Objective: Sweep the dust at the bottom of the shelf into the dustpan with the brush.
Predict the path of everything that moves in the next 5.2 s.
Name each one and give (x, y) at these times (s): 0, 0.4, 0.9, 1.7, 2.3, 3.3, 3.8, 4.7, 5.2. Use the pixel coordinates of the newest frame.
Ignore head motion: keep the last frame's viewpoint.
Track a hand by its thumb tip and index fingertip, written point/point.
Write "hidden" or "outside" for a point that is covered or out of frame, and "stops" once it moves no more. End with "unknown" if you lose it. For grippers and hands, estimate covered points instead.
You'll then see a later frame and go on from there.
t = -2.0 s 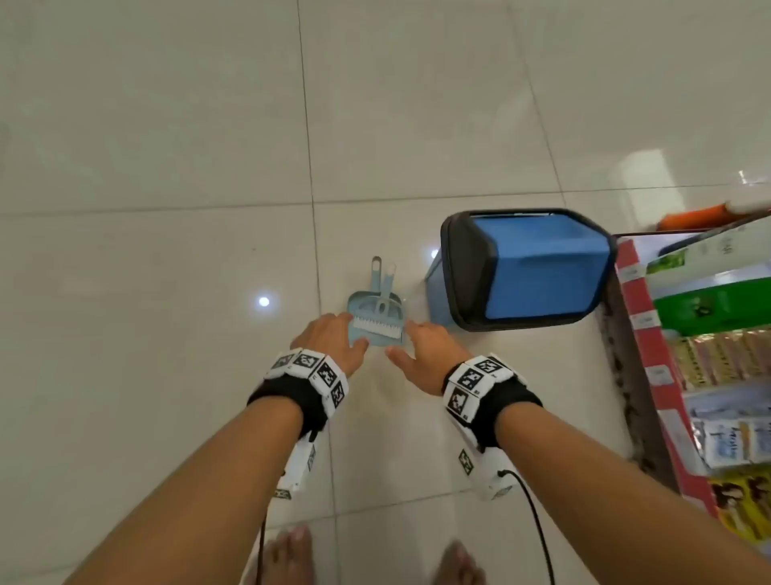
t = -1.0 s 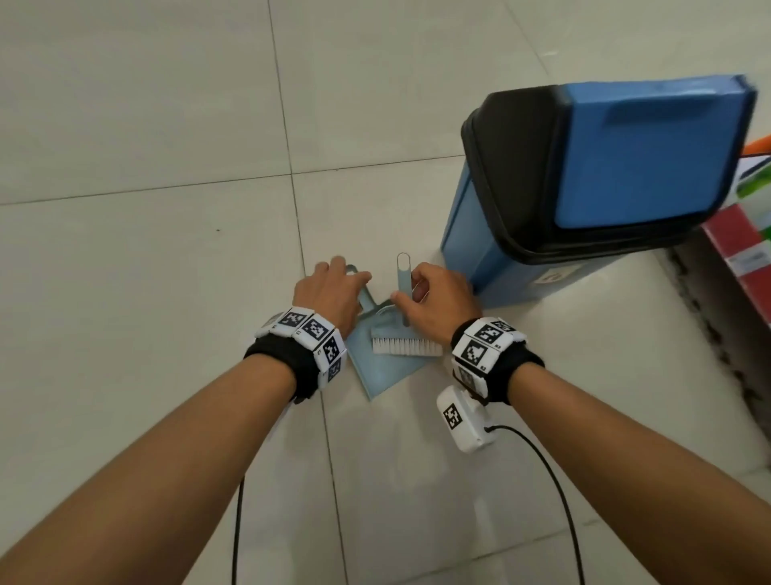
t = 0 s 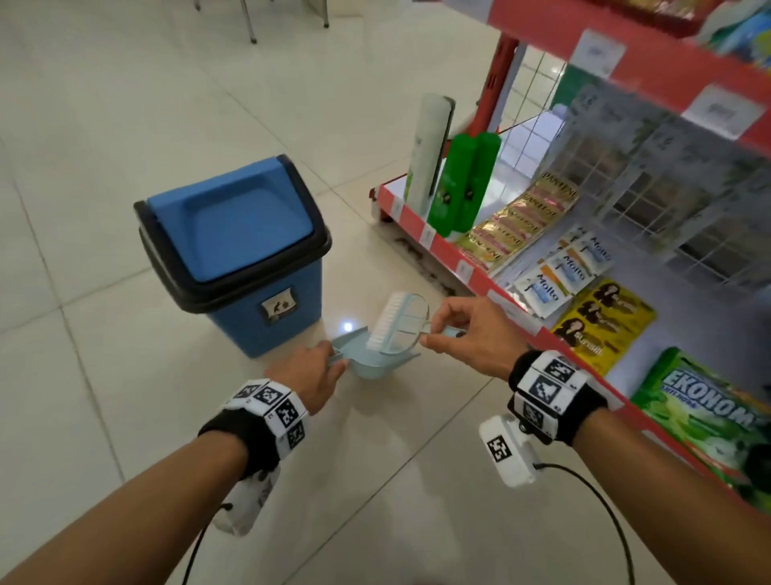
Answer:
light blue dustpan: (371, 355) (369, 300) (379, 296) (376, 302) (377, 306) (379, 308) (384, 313) (376, 329) (379, 339)
small light blue hand brush: (402, 323) (406, 243) (384, 240) (393, 248) (387, 264) (402, 232) (386, 234) (407, 285) (403, 284)
left hand: (349, 358)/(334, 358) (352, 306)/(337, 307) (364, 306)/(357, 306) (368, 323)/(361, 317) (369, 327)/(362, 322) (369, 328)/(365, 323) (376, 335)/(370, 329) (363, 349)/(359, 342) (366, 357)/(360, 351)
right hand: (423, 339)/(437, 335) (416, 258)/(411, 248) (397, 248)/(394, 248) (412, 258)/(408, 258) (409, 260)/(410, 268) (402, 246)/(402, 254) (408, 249)/(406, 242) (434, 293)/(422, 295) (430, 291)/(419, 292)

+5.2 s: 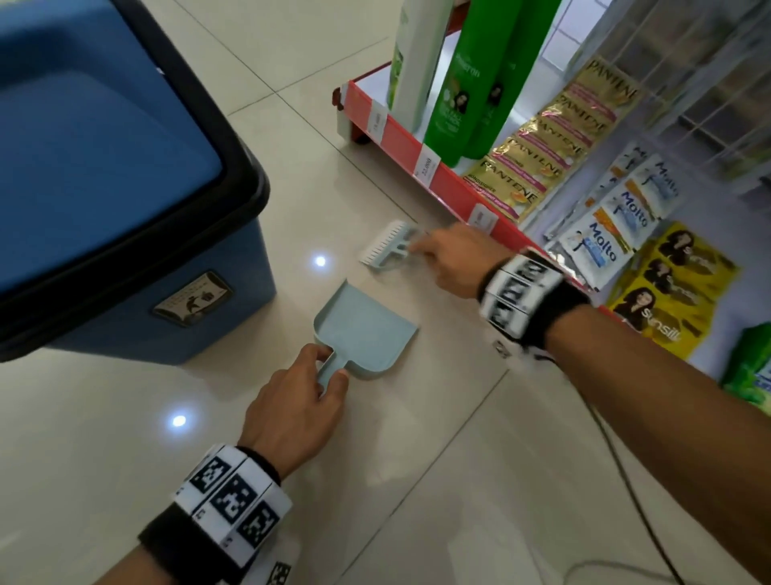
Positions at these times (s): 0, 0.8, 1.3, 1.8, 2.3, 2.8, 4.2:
light blue dustpan: (363, 332) (379, 331) (388, 331) (391, 339) (381, 331) (373, 318) (382, 351)
small light blue hand brush: (393, 244) (462, 271) (440, 255) (419, 230) (354, 182) (398, 220) (463, 287)
left hand: (345, 364)/(336, 350) (360, 363)/(350, 348) (369, 365)/(361, 352) (371, 371)/(364, 358) (361, 361)/(356, 353) (349, 346)/(346, 343) (356, 384)/(353, 374)
right hand: (432, 252)/(414, 252) (493, 277)/(493, 285) (458, 263)/(460, 265) (440, 244)/(443, 250) (387, 190)/(376, 190) (426, 219)/(425, 228) (495, 277)/(488, 279)

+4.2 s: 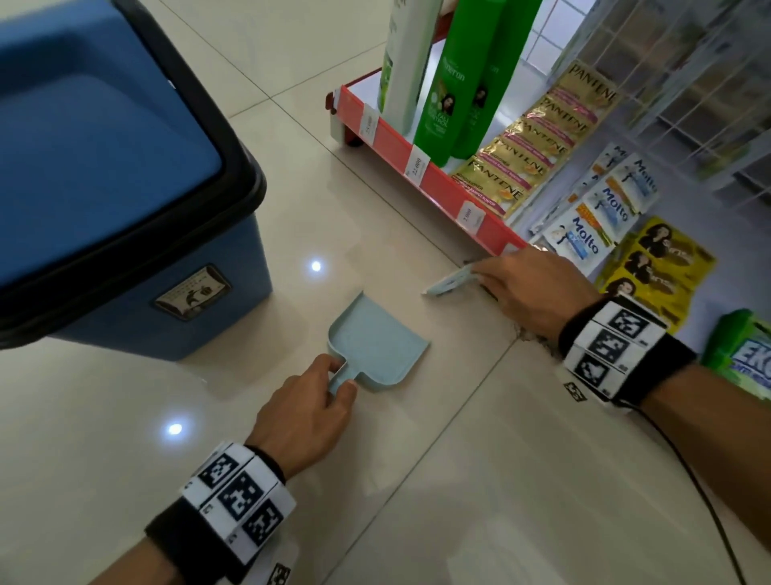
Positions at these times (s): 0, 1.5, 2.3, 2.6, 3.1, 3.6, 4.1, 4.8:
light blue dustpan: (376, 344) (419, 383) (434, 378) (421, 377) (437, 382) (437, 389) (444, 389) (446, 395)
small light blue hand brush: (453, 281) (459, 270) (464, 274) (526, 355) (480, 309) (461, 294) (520, 327) (532, 323)
left hand: (351, 375)/(348, 366) (388, 411)/(384, 412) (410, 404)/(397, 403) (400, 404)/(384, 402) (415, 410)/(400, 406) (412, 416)/(397, 412) (419, 414)/(404, 415) (421, 418)/(406, 418)
right hand: (483, 270)/(477, 273) (486, 293)/(480, 278) (496, 292)/(486, 278) (573, 369)/(555, 361) (517, 331)/(494, 309) (499, 312)/(480, 290) (550, 365)/(538, 338) (560, 353)/(551, 338)

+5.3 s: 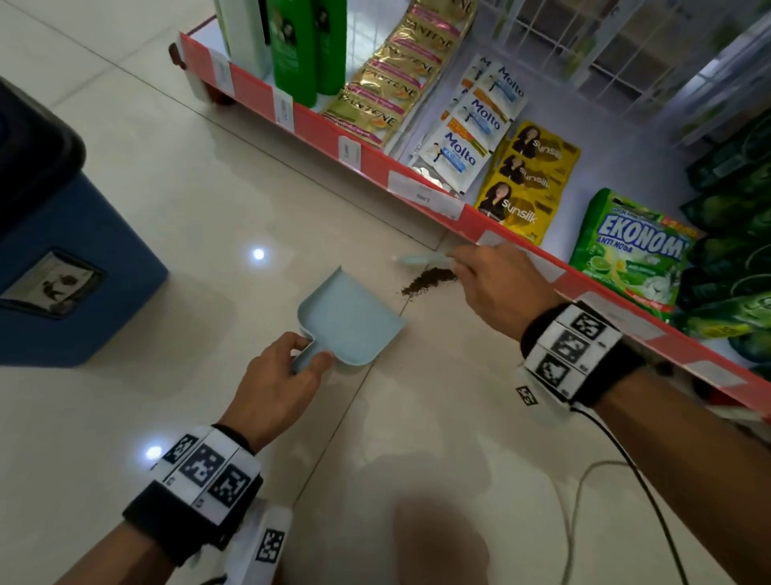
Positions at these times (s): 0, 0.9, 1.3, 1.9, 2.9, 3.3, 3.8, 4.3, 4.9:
light blue dustpan: (348, 320) (351, 321) (356, 317) (315, 303) (363, 340) (364, 346) (361, 362) (388, 374) (422, 352)
small light blue hand brush: (424, 261) (425, 251) (357, 208) (367, 223) (433, 252) (401, 260) (391, 262) (490, 319) (477, 270)
left hand: (327, 347)/(317, 352) (329, 346)/(317, 355) (333, 342)/(324, 351) (293, 331)/(285, 338) (339, 363)/(334, 369) (343, 375)/(335, 381) (334, 391)/(328, 400) (364, 399)/(353, 407) (396, 375)/(383, 381)
right hand: (460, 259)/(451, 264) (455, 253)/(447, 258) (388, 216)/(374, 212) (397, 228)/(394, 234) (464, 245)/(456, 252) (439, 273)/(416, 259) (428, 264)/(407, 252) (528, 325)/(504, 311) (498, 290)/(496, 291)

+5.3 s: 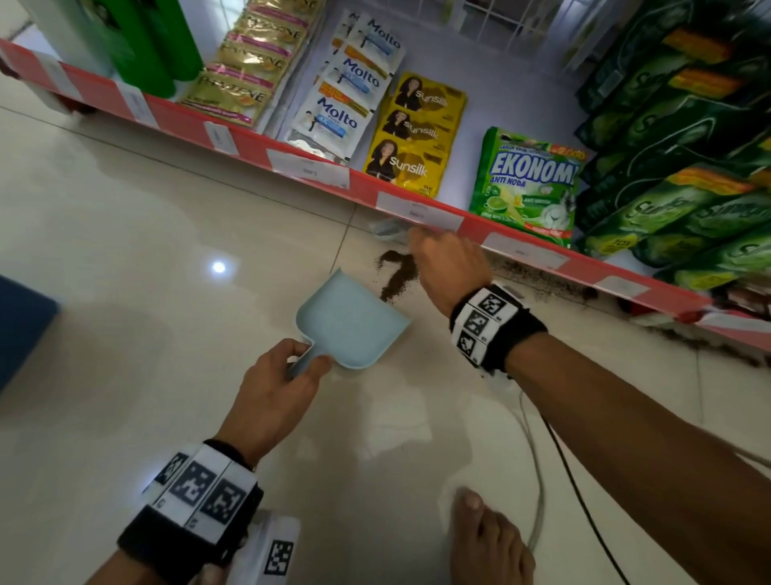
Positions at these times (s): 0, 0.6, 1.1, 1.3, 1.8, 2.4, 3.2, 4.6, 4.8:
light blue dustpan: (351, 322) (373, 327) (401, 332) (416, 340) (454, 340) (479, 347) (444, 340) (422, 335) (430, 339)
small light blue hand brush: (393, 229) (441, 263) (466, 275) (483, 274) (533, 292) (561, 308) (537, 305) (514, 277) (509, 286)
left hand: (324, 352)/(318, 360) (348, 354)/(336, 360) (375, 355)/(364, 362) (392, 362)/(380, 369) (431, 361)/(417, 364) (456, 367)/(443, 370) (420, 363)/(410, 368) (398, 361)/(388, 364) (405, 363)/(395, 367)
right hand: (425, 244)/(422, 242) (445, 285)/(442, 272) (463, 293)/(464, 285) (494, 294)/(493, 284) (534, 311)/(532, 304) (568, 326)/(565, 325) (553, 306)/(557, 321) (527, 292)/(525, 285) (519, 298)/(514, 289)

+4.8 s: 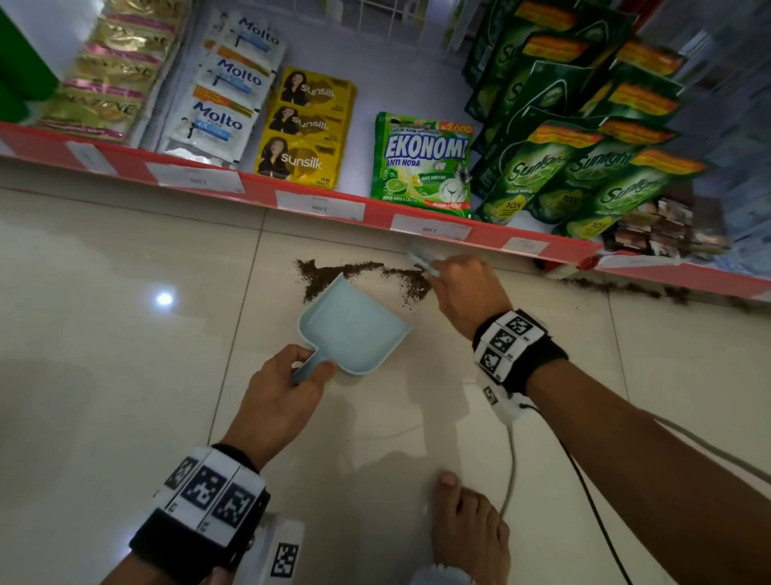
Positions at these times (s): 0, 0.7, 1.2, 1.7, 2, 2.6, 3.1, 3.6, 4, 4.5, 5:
light blue dustpan: (352, 328) (343, 333) (337, 337) (344, 337) (355, 350) (291, 351) (304, 347) (267, 348) (274, 347) (266, 352) (248, 366)
small light blue hand brush: (424, 263) (419, 285) (471, 260) (427, 272) (510, 305) (463, 288) (393, 283) (366, 263) (401, 246) (383, 242) (324, 275)
right hand: (433, 273)/(430, 266) (425, 298)/(428, 310) (480, 273)/(483, 282) (441, 280)/(436, 283) (511, 313)/(520, 329) (466, 283)/(468, 301) (395, 285)/(400, 310) (372, 278)/(376, 284) (408, 251)/(419, 268) (400, 258)/(408, 263) (363, 278)/(339, 275)

